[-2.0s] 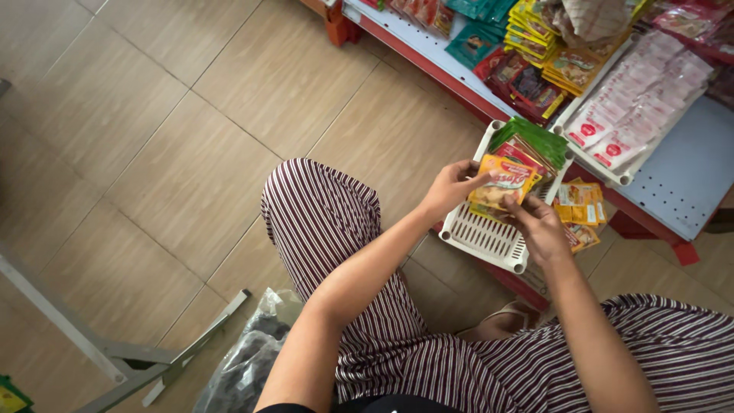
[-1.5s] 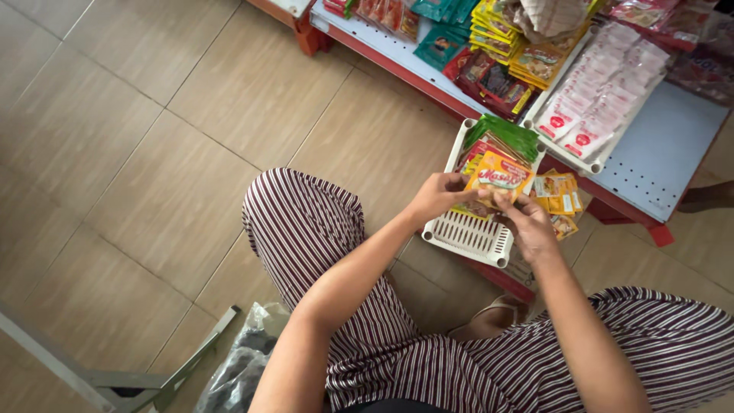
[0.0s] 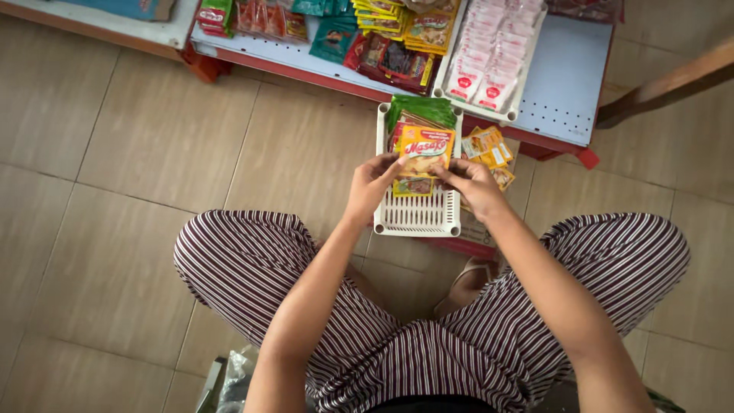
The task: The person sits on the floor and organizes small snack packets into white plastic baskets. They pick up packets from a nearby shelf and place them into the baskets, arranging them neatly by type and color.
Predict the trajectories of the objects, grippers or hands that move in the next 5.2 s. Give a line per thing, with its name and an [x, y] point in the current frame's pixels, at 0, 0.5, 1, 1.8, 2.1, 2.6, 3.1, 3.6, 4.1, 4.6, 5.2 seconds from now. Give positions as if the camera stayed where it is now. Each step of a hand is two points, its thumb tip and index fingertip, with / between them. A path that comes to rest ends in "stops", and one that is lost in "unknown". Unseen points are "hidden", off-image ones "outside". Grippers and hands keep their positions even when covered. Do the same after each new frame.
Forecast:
yellow Masako seasoning packet: [423, 151] [431, 181] [418, 174] [424, 170] [423, 169] [421, 177] [421, 177] [421, 177] [421, 177] hidden hidden
yellow Masako seasoning packet: [487, 148] [487, 148] [487, 148] [487, 148] [487, 148] [493, 137] [489, 139] [474, 145] [435, 150] [420, 179] [419, 176]
left hand: [403, 162]/[406, 159] [379, 153]/[392, 164] [400, 180]/[397, 163] [409, 185]/[398, 144] [408, 181]/[395, 143] [403, 172]/[392, 146] [405, 163]/[395, 137] [416, 161]/[418, 150] [407, 164]/[412, 158] [388, 170]/[400, 183] [394, 171]/[404, 175]
right hand: [436, 169]/[431, 165] [436, 188]/[448, 184] [426, 186]/[444, 169] [422, 186]/[438, 168] [423, 187]/[443, 160] [467, 162]/[484, 136] [478, 163]/[484, 150] [505, 151]/[498, 147] [444, 169]/[444, 164] [432, 183]/[447, 176] [428, 187]/[439, 175]

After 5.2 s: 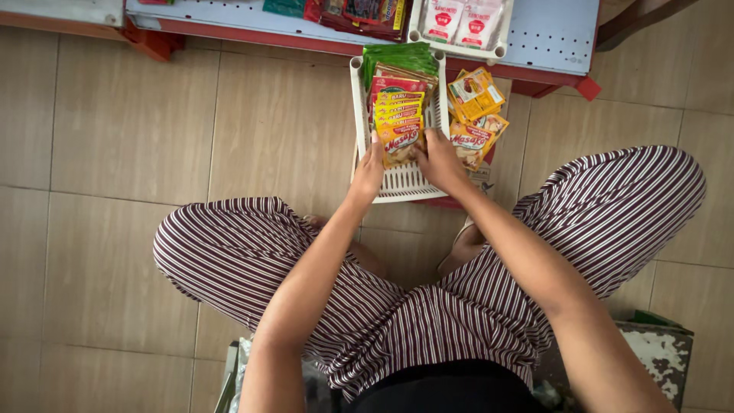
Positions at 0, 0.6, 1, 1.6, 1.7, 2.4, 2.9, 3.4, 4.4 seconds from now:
yellow Masako seasoning packet: [475, 94] [475, 94] [475, 89] [458, 87] [431, 114] [403, 151] [401, 143] [403, 141] [409, 153]
left hand: [374, 137]/[388, 140] [377, 137]/[384, 134] [375, 126]/[382, 119] [385, 123]/[382, 109] [388, 122]/[391, 109] [376, 151]/[378, 130] [386, 169]/[385, 135] [387, 168]/[378, 131] [389, 132]/[392, 114]
right hand: [414, 149]/[424, 135] [415, 148]/[431, 133] [464, 106]/[490, 80] [480, 86]/[474, 86] [456, 104]/[449, 105] [412, 153]/[421, 152] [409, 155]/[424, 138] [409, 154]/[427, 132] [491, 107]/[489, 104]

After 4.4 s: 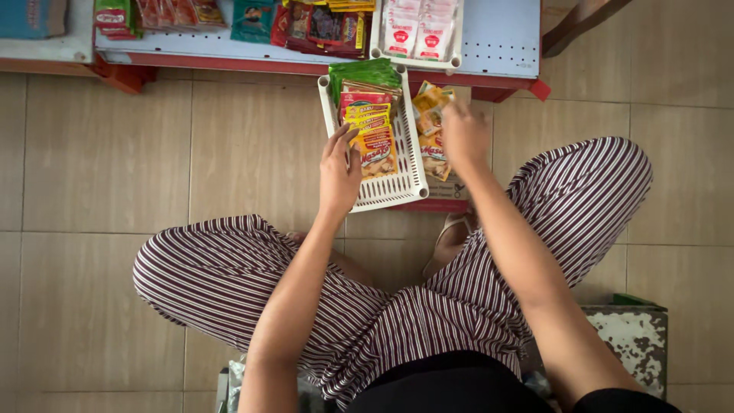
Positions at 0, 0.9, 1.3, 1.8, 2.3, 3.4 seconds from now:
yellow Masako seasoning packet: [432, 109] [384, 144] [374, 155] [374, 150] [384, 149] [373, 162]
left hand: [354, 149]/[355, 131] [378, 163]/[365, 148] [377, 168]/[371, 143] [373, 157]/[369, 144] [336, 139]/[344, 137] [365, 190]/[346, 157]
right hand: [451, 116]/[449, 112] [395, 135]/[399, 131] [383, 160]/[382, 139] [392, 156]/[395, 141] [395, 151]/[402, 142] [377, 180]/[391, 149]

